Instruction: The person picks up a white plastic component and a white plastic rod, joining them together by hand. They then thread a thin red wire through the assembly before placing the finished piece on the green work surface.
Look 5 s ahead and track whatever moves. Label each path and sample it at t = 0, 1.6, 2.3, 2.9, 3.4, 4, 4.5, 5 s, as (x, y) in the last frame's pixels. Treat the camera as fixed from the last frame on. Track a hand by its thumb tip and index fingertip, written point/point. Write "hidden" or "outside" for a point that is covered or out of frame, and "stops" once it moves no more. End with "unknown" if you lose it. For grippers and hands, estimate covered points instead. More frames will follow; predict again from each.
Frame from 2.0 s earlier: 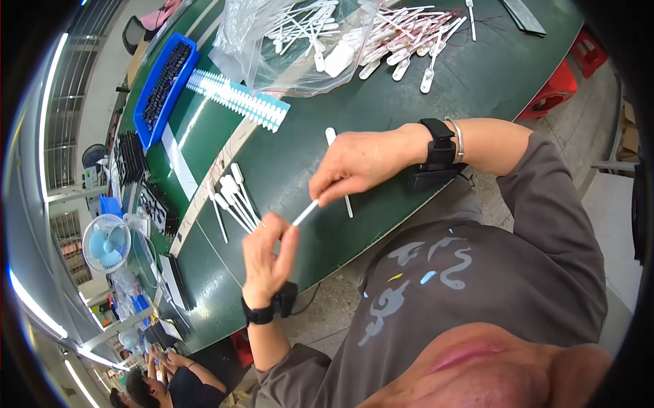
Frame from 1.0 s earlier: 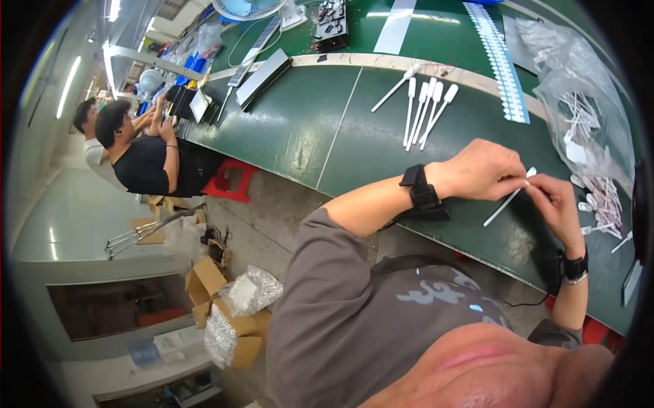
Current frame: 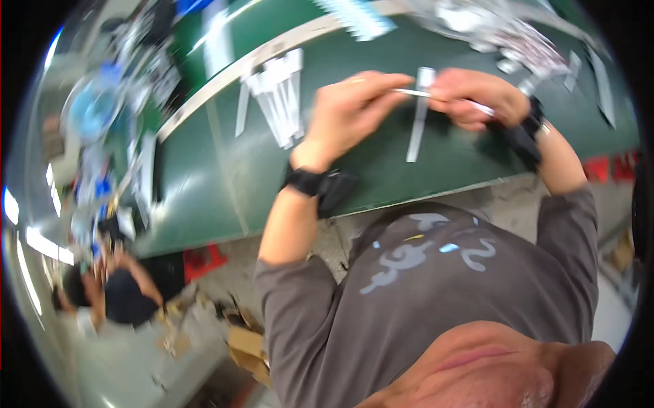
white plastic paddle-shaped assembly: (425, 95) (421, 94) (422, 93) (414, 87) (417, 90) (418, 89) (414, 81) (415, 74)
left hand: (400, 98)/(404, 88) (405, 102)/(408, 93) (407, 100)/(410, 91) (397, 95)/(398, 83) (407, 97)/(406, 84) (405, 96)/(405, 85) (399, 82)/(398, 64) (388, 77)/(389, 65)
right hand: (432, 90)/(454, 109) (433, 98)/(426, 86) (432, 101)/(428, 87) (433, 92)/(431, 80) (431, 96)/(430, 86) (432, 93)/(430, 84) (434, 89)/(432, 81) (435, 82)/(432, 73)

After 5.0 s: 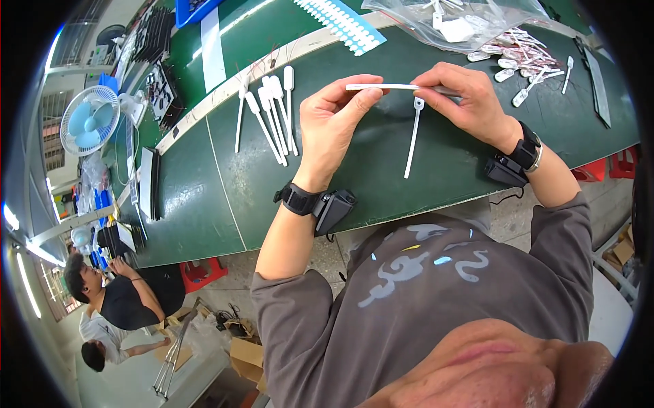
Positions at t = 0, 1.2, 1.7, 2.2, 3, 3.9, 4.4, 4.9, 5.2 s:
white plastic paddle-shaped assembly: (403, 87) (400, 103) (394, 97) (379, 101) (230, 123) (241, 120) (249, 119) stops
white plastic paddle-shaped assembly: (262, 125) (262, 125) (262, 125) (262, 125) (262, 125) (247, 101) (324, 99) (412, 102) (414, 114)
left hand: (375, 93)/(376, 79) (346, 71)/(361, 76) (336, 69)/(351, 73) (314, 84)/(324, 80) (234, 147)/(234, 148) (258, 111)/(251, 120) (323, 101)/(311, 95) (406, 111)/(405, 93) (410, 124)/(408, 107)
right hand: (424, 94)/(420, 85) (416, 99)/(410, 133) (413, 92)/(409, 126) (422, 98)/(434, 129) (418, 101)/(417, 124) (413, 111)/(413, 129) (416, 93)/(396, 80) (431, 114)/(417, 91) (431, 128)/(423, 107)

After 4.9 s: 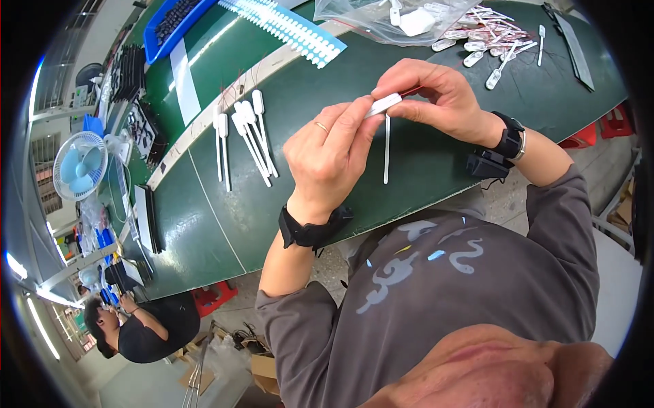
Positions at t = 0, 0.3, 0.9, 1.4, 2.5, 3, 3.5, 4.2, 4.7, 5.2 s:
white plastic paddle-shaped assembly: (370, 112) (375, 124) (380, 117) (384, 117) (370, 116) (369, 117) (241, 139) (242, 157) stops
white plastic paddle-shaped cover: (387, 136) (387, 136) (387, 136) (387, 136) (387, 136) (387, 136) (387, 136) (387, 136) (367, 123) (361, 101)
left hand: (372, 118)/(366, 101) (378, 130)/(371, 115) (381, 127)/(376, 107) (378, 124)/(371, 103) (378, 122)/(387, 121) (376, 123)/(373, 118) (257, 138)/(256, 146) (354, 120)/(335, 125) (375, 112)/(354, 116) (392, 105)/(374, 107)
right hand: (396, 117)/(378, 96) (398, 132)/(386, 112) (395, 122)/(387, 101) (402, 118)/(390, 98) (393, 96)/(371, 91) (392, 102)/(377, 100) (398, 50)/(377, 65) (412, 17)/(394, 27) (501, 41)/(484, 48) (506, 73)/(502, 67)

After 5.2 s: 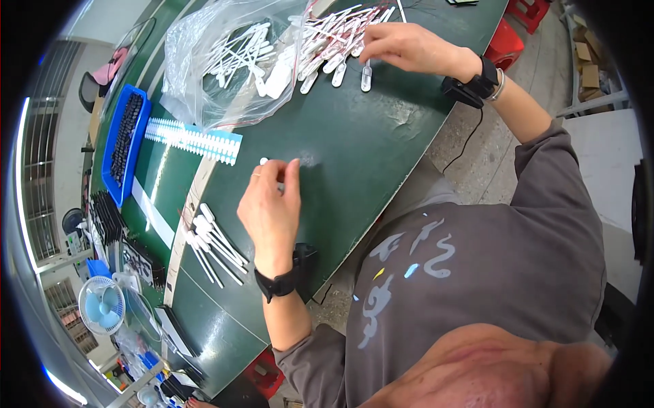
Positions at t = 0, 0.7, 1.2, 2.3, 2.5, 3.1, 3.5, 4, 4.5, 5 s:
white plastic paddle-shaped cover: (271, 175) (276, 189) stops
white plastic half-shell with red wire: (368, 61) (373, 117) (365, 118) stops
white plastic half-shell with red wire: (402, 10) (402, 10) (402, 10) hidden hidden (214, 184) (249, 197) (245, 169) (246, 169) (240, 176)
left hand: (292, 165)/(282, 175) (307, 175)/(299, 180) (309, 176)/(300, 181) (314, 178)/(305, 181) (305, 176)/(298, 176) (192, 224)/(214, 206) (221, 215)/(222, 202) (224, 206)/(216, 199) (227, 206)/(222, 200) (217, 205)/(200, 198)
right hand: (378, 62)/(370, 60) (386, 131)/(376, 130) outside unknown

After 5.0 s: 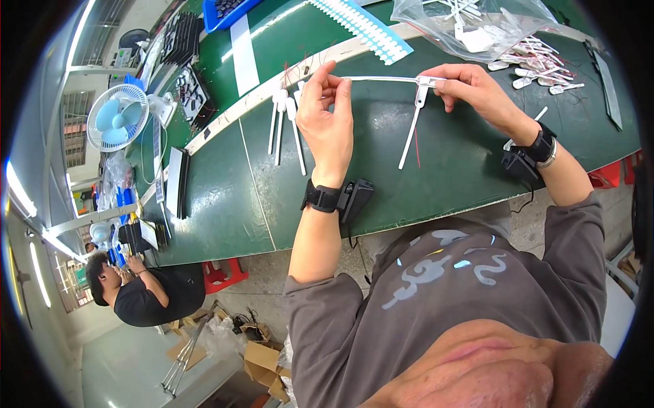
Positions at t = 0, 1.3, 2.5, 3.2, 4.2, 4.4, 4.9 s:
white plastic half-shell with red wire: (393, 79) (391, 74) (380, 98) (416, 142) (429, 119) (432, 120) (432, 114)
left hand: (348, 84)/(335, 66) (336, 80)/(321, 64) (352, 76)/(371, 68) (421, 105)/(429, 118) (412, 106)/(413, 96) stops
right hand: (436, 86)/(419, 84) (426, 94)/(416, 89) (418, 123)/(410, 112) (441, 125)/(425, 119) (429, 88)/(425, 94) (431, 82)/(425, 91) (431, 79)/(420, 84)

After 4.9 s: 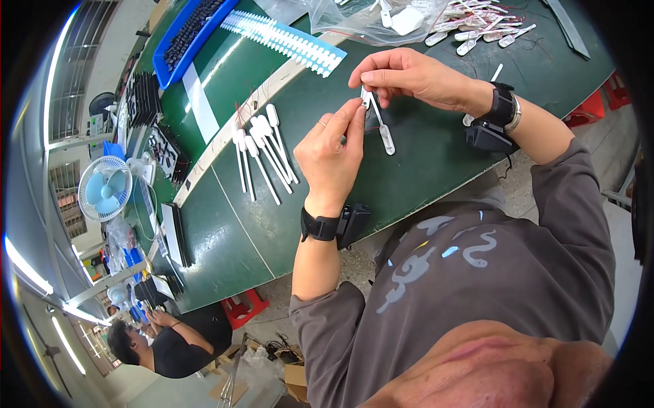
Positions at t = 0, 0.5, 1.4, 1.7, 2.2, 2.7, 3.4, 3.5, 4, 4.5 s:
white plastic half-shell with red wire: (378, 113) (372, 100) (362, 105) (361, 103) (369, 99) (366, 99) (370, 102) (370, 103) (370, 102) (372, 72)
left hand: (361, 111)/(358, 103) (363, 116)/(360, 107) (343, 91)/(323, 109) (360, 81)/(345, 93) (370, 80)/(366, 83) (365, 80)/(366, 81) (368, 83)/(369, 83) (368, 83)/(369, 83) (370, 80)/(371, 79) (381, 95)/(358, 73)
right hand: (365, 80)/(358, 87) (370, 54)/(357, 60) (367, 54)/(358, 54) (366, 52)/(357, 51) (366, 50)/(358, 49) (370, 48)/(361, 49) (371, 50)/(364, 51) (372, 50)/(364, 51) (369, 49)/(361, 46) (377, 29)/(368, 21)

